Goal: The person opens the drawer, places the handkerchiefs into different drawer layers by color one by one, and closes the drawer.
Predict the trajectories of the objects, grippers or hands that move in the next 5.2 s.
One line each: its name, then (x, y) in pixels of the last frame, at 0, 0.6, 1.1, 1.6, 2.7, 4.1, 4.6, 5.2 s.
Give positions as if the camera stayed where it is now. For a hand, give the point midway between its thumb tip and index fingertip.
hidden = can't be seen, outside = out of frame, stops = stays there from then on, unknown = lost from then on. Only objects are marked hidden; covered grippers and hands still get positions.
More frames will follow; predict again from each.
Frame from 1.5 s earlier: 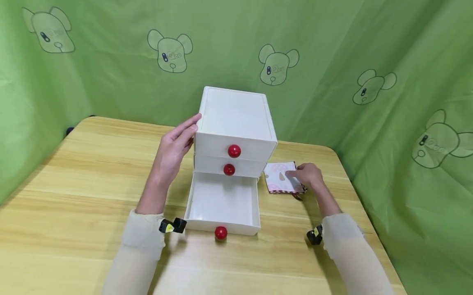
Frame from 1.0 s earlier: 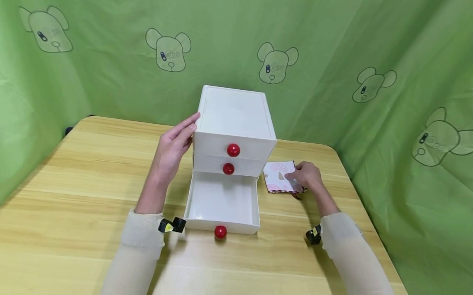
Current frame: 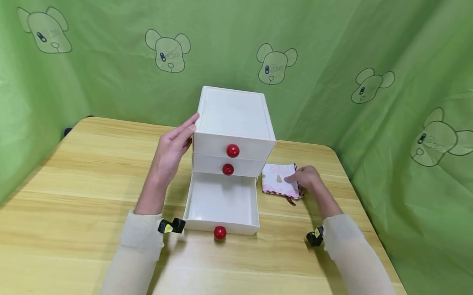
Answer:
folded white and pink handkerchief with checkered trim: (280, 180) (280, 180) (280, 177) (285, 172) (266, 187) (223, 198) (216, 200) (216, 201)
right hand: (302, 178) (302, 174) (304, 169) (308, 161) (287, 171) (245, 186) (243, 189) (249, 187)

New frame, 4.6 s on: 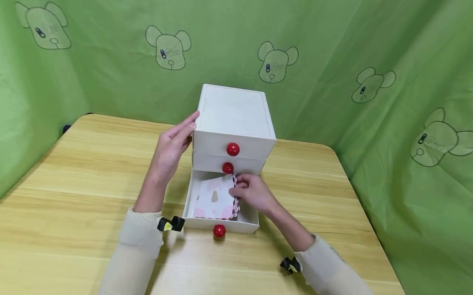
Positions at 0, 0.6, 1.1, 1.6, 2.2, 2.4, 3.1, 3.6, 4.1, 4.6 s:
white plastic drawer with red knob: (221, 206) (221, 206) (221, 206) (221, 206) (221, 206) (221, 206) (221, 205) (221, 204) (222, 199) (222, 194)
right hand: (243, 188) (249, 186) (253, 185) (252, 186) (251, 188) (258, 186) (260, 212) (260, 211) (260, 200) (262, 191)

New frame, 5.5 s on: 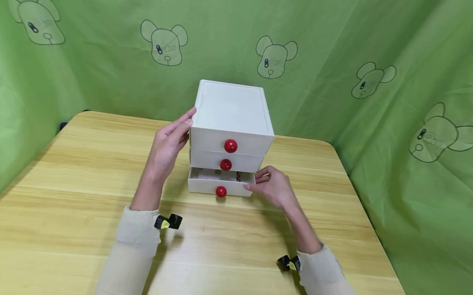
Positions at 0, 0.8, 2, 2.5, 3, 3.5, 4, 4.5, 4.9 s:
right hand: (262, 182) (261, 172) (261, 169) stops

